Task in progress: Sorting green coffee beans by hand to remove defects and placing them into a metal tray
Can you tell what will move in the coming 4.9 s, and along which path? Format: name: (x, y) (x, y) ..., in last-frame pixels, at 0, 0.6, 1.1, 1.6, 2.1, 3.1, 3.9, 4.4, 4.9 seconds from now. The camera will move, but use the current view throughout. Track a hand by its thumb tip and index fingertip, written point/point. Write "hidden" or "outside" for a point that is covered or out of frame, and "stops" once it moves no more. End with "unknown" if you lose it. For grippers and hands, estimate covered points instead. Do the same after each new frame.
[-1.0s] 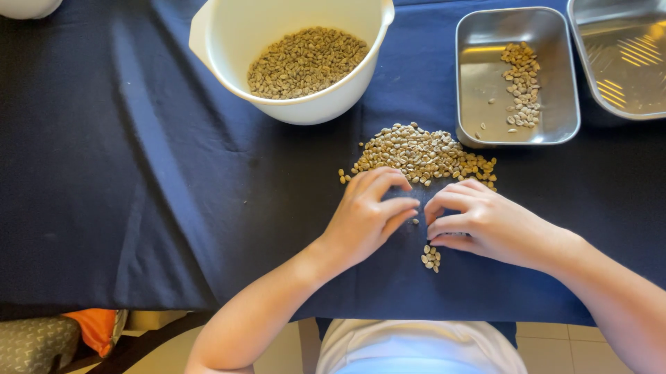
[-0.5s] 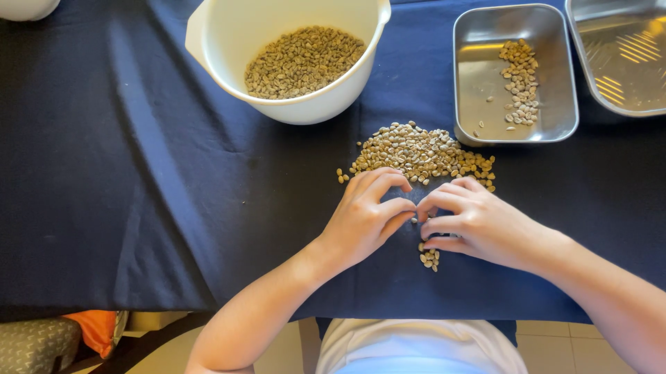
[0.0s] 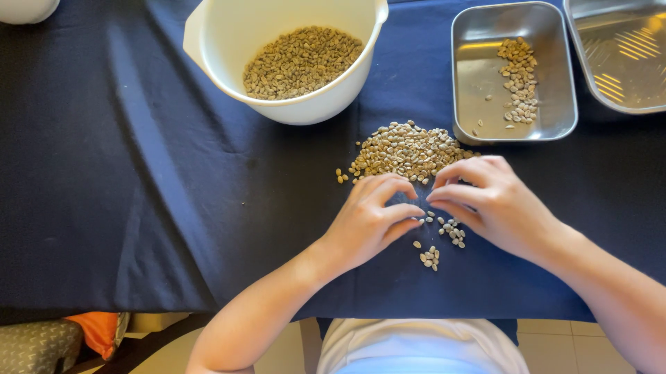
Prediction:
pale green coffee bean: hidden hidden hidden (422, 220) (419, 221) (423, 214) (485, 114) stops
left hand: (418, 220)/(418, 214) (403, 207)/(396, 204) (415, 212)/(406, 212) (409, 209)/(406, 208) (409, 211)/(406, 209) (409, 210)/(406, 209) (420, 247)/(411, 242) (423, 244)/(414, 236) (414, 213)/(411, 212)
right hand: (437, 203)/(436, 200) (430, 226)/(437, 217) (428, 231)/(438, 223) (440, 204)/(440, 201) (426, 220)/(430, 218) (421, 213)/(435, 209) (438, 227)/(441, 216) (436, 221)/(440, 215) (442, 209)/(443, 206)

